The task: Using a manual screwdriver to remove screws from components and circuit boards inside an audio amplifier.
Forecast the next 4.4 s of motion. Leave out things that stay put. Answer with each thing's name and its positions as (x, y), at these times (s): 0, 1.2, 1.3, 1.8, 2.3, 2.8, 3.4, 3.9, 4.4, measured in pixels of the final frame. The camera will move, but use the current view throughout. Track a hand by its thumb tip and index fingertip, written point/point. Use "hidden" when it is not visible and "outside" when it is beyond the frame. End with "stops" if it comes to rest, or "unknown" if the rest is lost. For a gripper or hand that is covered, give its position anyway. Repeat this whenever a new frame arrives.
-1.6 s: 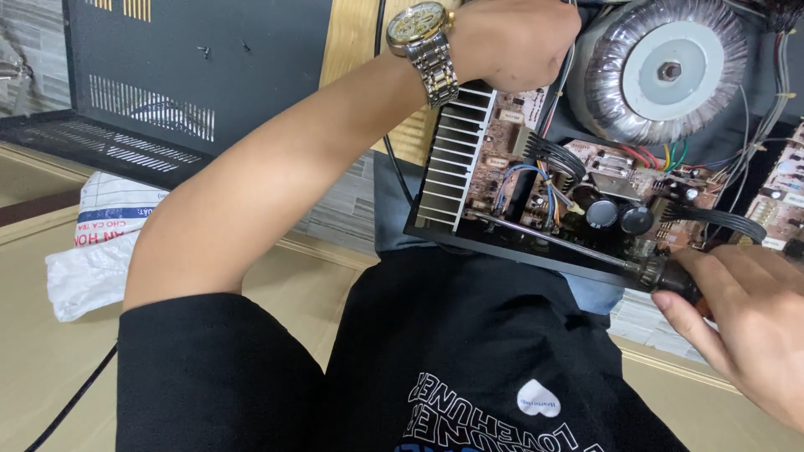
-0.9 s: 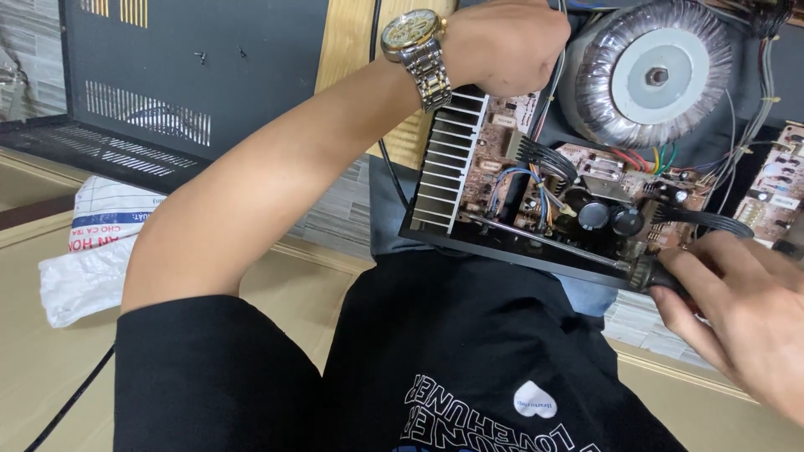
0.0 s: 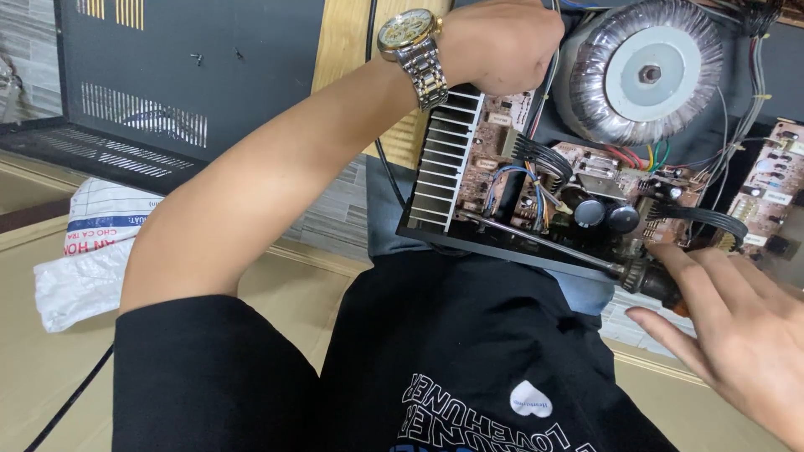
orange and black handled screwdriver: (634, 275) (630, 266) (630, 262) (630, 259) (627, 258) (625, 261) (616, 268) (617, 254) (622, 249)
left hand: (526, 55)/(503, 63) (517, 53)/(495, 57) (516, 53)/(495, 58) (517, 52)/(496, 55) (517, 51)/(494, 54) (514, 51)/(490, 53) (514, 56)/(486, 64) (516, 63)/(494, 77) (524, 60)/(510, 78)
right hand: (640, 304)/(667, 236) (686, 324)/(706, 267) (685, 314)/(702, 258) (691, 305)/(734, 251) (738, 266)/(732, 245) (685, 313)/(702, 256) (691, 322)/(707, 255) (669, 306)/(687, 252) (678, 298)/(701, 253)

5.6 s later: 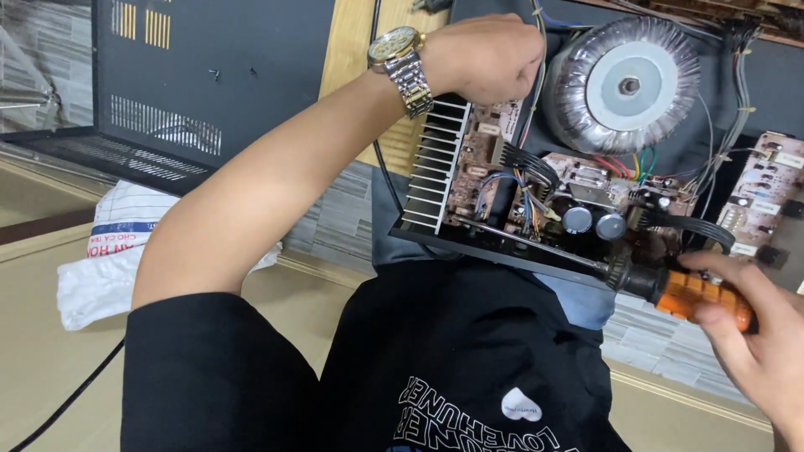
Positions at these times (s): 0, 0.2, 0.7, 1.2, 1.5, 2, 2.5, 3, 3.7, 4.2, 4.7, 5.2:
orange and black handled screwdriver: (618, 272) (622, 270) (617, 275) (615, 276) (619, 271) (606, 275) (615, 273) (620, 266) (605, 263) (615, 295) (634, 291) (627, 292)
left hand: (510, 71)/(489, 77) (511, 70)/(491, 78) (508, 76)/(504, 91) (512, 79)/(487, 85) (513, 79)/(502, 83) (521, 93)/(511, 103) (516, 91)/(512, 104) (521, 96)/(517, 102) (520, 81)/(520, 90) (516, 98)/(489, 112) (515, 83)/(519, 98) (527, 72)/(535, 89)
right hand: (690, 297)/(698, 260) (669, 313)/(692, 258) (660, 320)/(676, 248) (631, 329)/(661, 259) (657, 309)/(672, 262) (632, 319)/(656, 263) (646, 316)/(663, 272) (660, 296)/(664, 258) (664, 284)/(653, 259) (658, 334)/(652, 292) (687, 333)/(679, 284) (675, 337)/(667, 285)

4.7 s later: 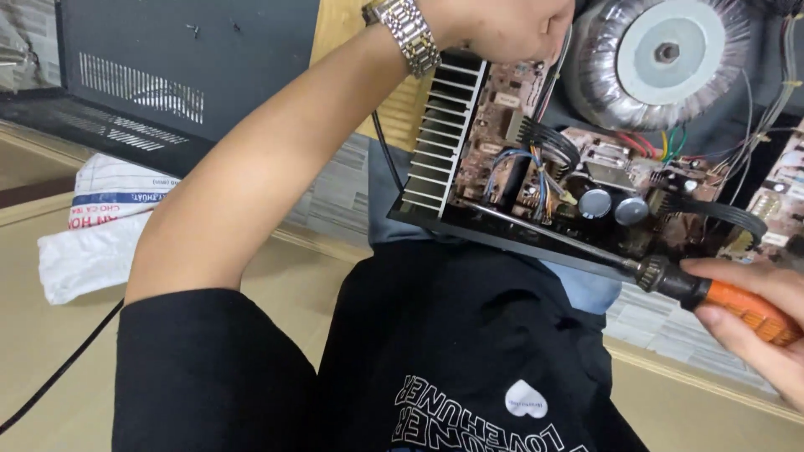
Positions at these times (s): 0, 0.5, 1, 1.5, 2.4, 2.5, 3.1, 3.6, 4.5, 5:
orange and black handled screwdriver: (649, 272) (643, 274) (647, 275) (650, 263) (646, 260) (646, 259) (642, 244) (661, 270) (647, 265) (650, 253)
left hand: (536, 45)/(539, 61) (551, 32)/(557, 52) (538, 45)/(543, 60) (533, 46)/(543, 64) (551, 52)/(545, 59) (546, 49)/(528, 53) (551, 51)/(551, 56) (552, 48)/(551, 56) (549, 48)/(533, 58) (554, 45)/(530, 53)
right hand: (704, 317)/(698, 266) (691, 321)/(686, 267) (695, 324)/(691, 271) (716, 301)/(714, 252) (680, 297)/(703, 245) (689, 291)/(702, 242) (685, 313)/(696, 253) (733, 320)/(727, 264) (713, 309)/(713, 264) (712, 289)/(709, 255)

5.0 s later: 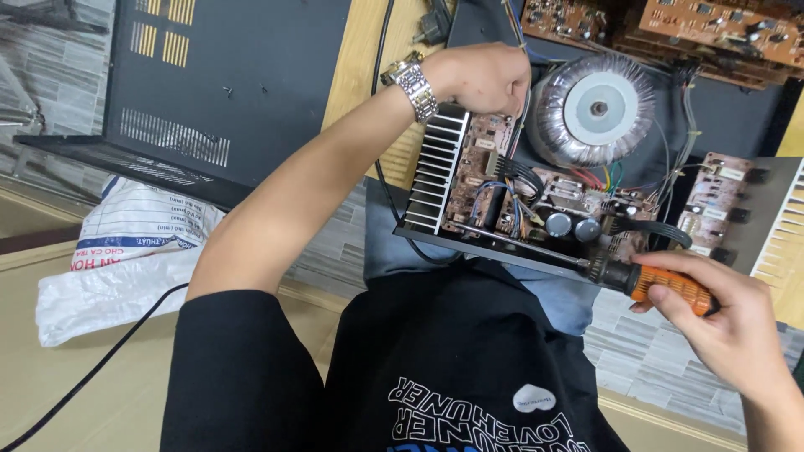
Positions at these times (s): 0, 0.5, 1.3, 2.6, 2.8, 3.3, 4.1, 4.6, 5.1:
left hand: (509, 107)/(491, 113) (510, 109)/(489, 118) (502, 106)/(494, 120) (497, 108)/(490, 120) (500, 108)/(494, 119) (508, 112)/(496, 121) (506, 110)/(503, 114) stops
right hand: (650, 295)/(645, 267) (659, 281)/(643, 261) (657, 298)/(651, 272) (652, 279)/(648, 265) (641, 283)/(651, 263) (648, 281)/(649, 268) (655, 273)/(654, 276) (629, 307)/(649, 266) (635, 285)/(649, 251)

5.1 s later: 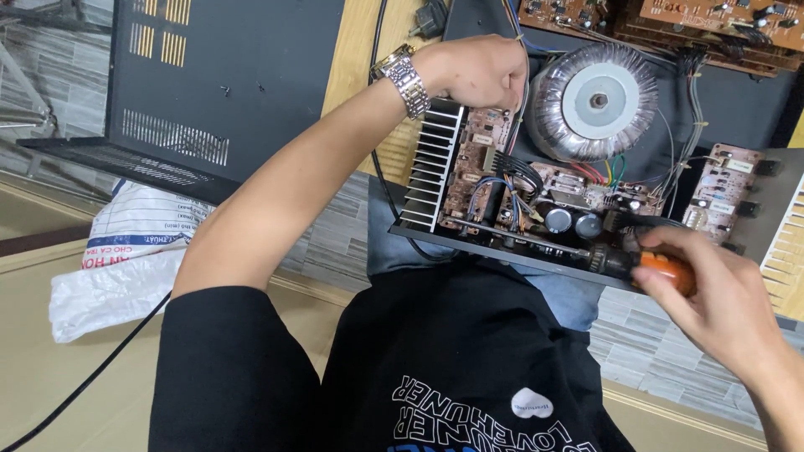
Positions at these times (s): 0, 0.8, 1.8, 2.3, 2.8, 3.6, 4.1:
left hand: (509, 103)/(508, 103) (504, 103)/(501, 106) (505, 104)/(505, 105) (501, 103)/(499, 104) (494, 101)/(487, 108) (501, 101)/(499, 106) (494, 98)/(493, 105)
right hand: (641, 278)/(655, 243) (633, 277)/(636, 236) (619, 293)/(623, 246) (615, 288)/(627, 243) (605, 297)/(633, 244) (628, 280)/(625, 250) (627, 287)/(623, 250)

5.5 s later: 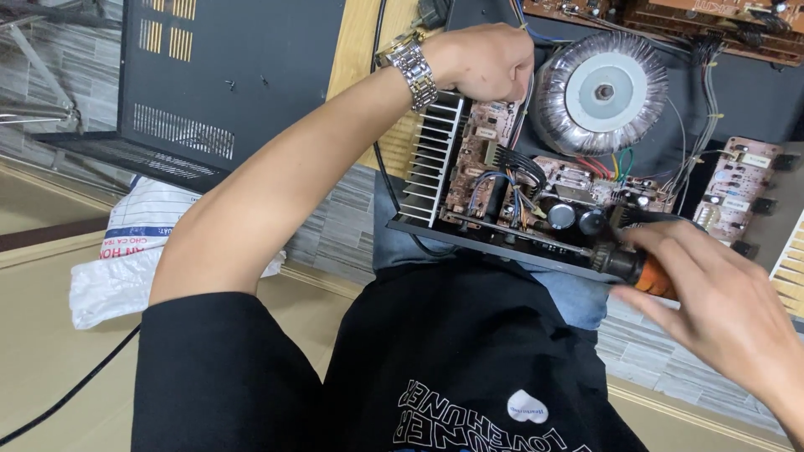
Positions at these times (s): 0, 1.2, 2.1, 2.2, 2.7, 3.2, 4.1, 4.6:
orange and black handled screwdriver: (603, 256) (611, 247) (625, 237) (621, 246) (608, 259) (606, 252) (611, 243) (602, 247)
left hand: (510, 93)/(509, 95) (521, 91)/(502, 95) (526, 97)/(508, 94) (524, 97)/(505, 91) (515, 97)/(496, 97) (513, 100)/(495, 100) (519, 97)/(500, 100) (512, 91)/(495, 105)
right hand: (618, 294)/(638, 232) (641, 268)/(638, 231) (659, 243)/(663, 224) (651, 260)/(658, 235) (653, 269)/(638, 256) (635, 287)/(631, 250) (644, 273)/(658, 237) (623, 288)/(642, 232)

